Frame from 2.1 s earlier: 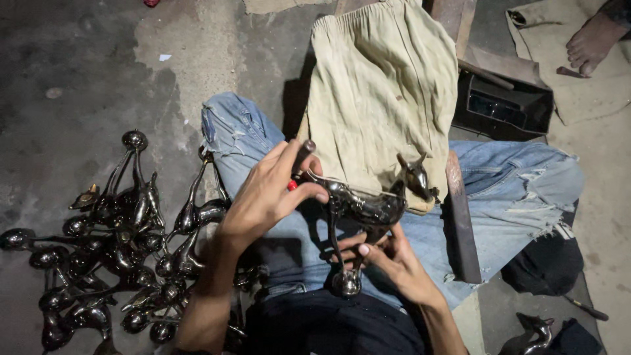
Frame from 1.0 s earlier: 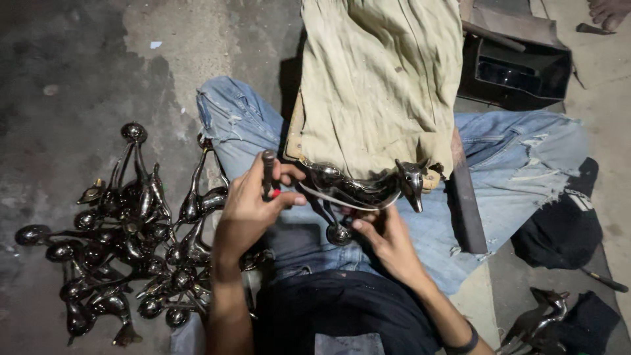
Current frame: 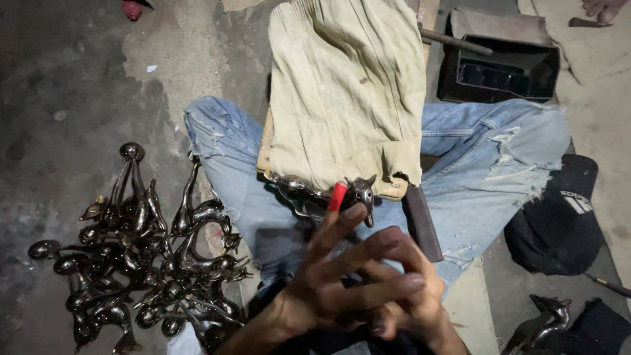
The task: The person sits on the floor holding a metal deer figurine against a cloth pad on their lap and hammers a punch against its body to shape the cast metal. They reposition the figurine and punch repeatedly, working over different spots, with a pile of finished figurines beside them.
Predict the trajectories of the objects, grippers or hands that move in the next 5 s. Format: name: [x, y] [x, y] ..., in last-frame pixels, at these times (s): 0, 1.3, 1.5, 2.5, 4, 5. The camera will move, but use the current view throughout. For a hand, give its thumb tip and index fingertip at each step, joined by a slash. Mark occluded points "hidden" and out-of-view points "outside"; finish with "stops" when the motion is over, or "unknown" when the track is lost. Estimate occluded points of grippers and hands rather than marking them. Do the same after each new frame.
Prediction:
dark metal deer figurine: [320, 198] [354, 202] [354, 202] [354, 202] [354, 203] [363, 212]
steel punch: hidden [431, 203] [431, 205] [428, 214] [437, 237] [367, 140]
left hand: [397, 321]/[411, 283] [400, 235]/[373, 169] [400, 236]/[370, 168] [401, 236]/[372, 172] [390, 237]/[365, 174] [383, 168]/[385, 135]
right hand: [361, 299]/[369, 258] [413, 200]/[478, 201] [414, 203]/[475, 212] [409, 214]/[462, 226] [413, 243]/[472, 242] [469, 177]/[489, 159]

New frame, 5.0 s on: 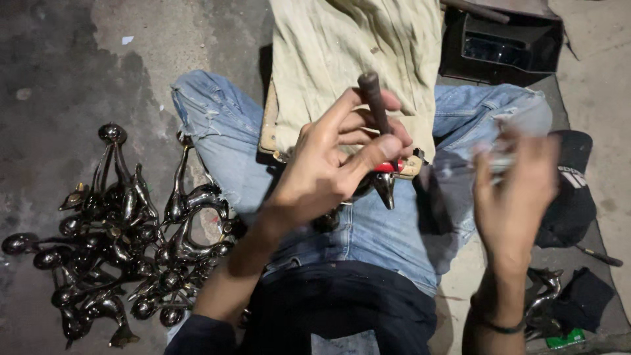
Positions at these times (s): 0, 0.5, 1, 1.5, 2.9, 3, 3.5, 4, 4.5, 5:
steel punch: [379, 110] [414, 124] [422, 133] [419, 153] [433, 149] [432, 153] [442, 168] [444, 177] [439, 183] [430, 184]
long flat striking bar: [435, 192] [568, 129] [623, 81] [611, 133] [584, 139] [626, 151] [612, 176] [575, 180] [541, 183] [605, 184]
left hand: [397, 141]/[398, 106] [408, 152]/[416, 113] [403, 156]/[420, 123] [388, 159]/[414, 136] [397, 160]/[422, 142] [407, 170]/[418, 146] [407, 174]/[429, 158] [405, 181]/[432, 166] [402, 182]/[428, 173] [399, 186]/[425, 169]
right hand: [474, 152]/[495, 133] [553, 157]/[526, 157] [555, 117]/[556, 89] [576, 170]/[563, 135] [554, 192]/[558, 124] [554, 190]/[559, 124] [552, 198]/[560, 150] [565, 204]/[577, 173] [594, 206]/[585, 174] [578, 197]/[570, 160]

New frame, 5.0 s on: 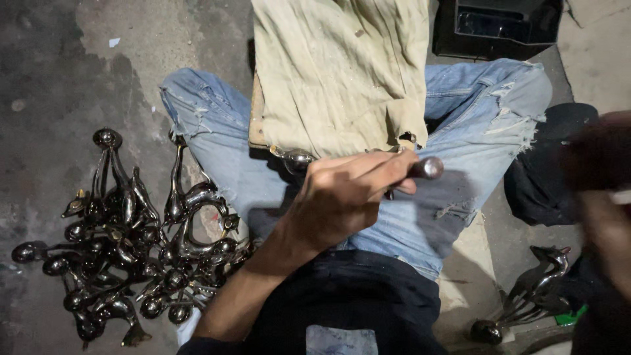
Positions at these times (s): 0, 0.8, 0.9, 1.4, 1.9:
steel punch: [422, 169] [424, 166] [432, 167] [424, 159] [418, 155]
long flat striking bar: [601, 156] [516, 160] [603, 150] [516, 153] [505, 139]
left hand: [392, 172]/[416, 153] [400, 176]/[415, 151] [397, 178]/[422, 152] [416, 173]/[413, 143] [409, 175]/[393, 164]
right hand: [580, 172]/[571, 134] [546, 177]/[533, 121] [559, 179]/[548, 120] [553, 186]/[534, 123] [568, 180]/[536, 110]

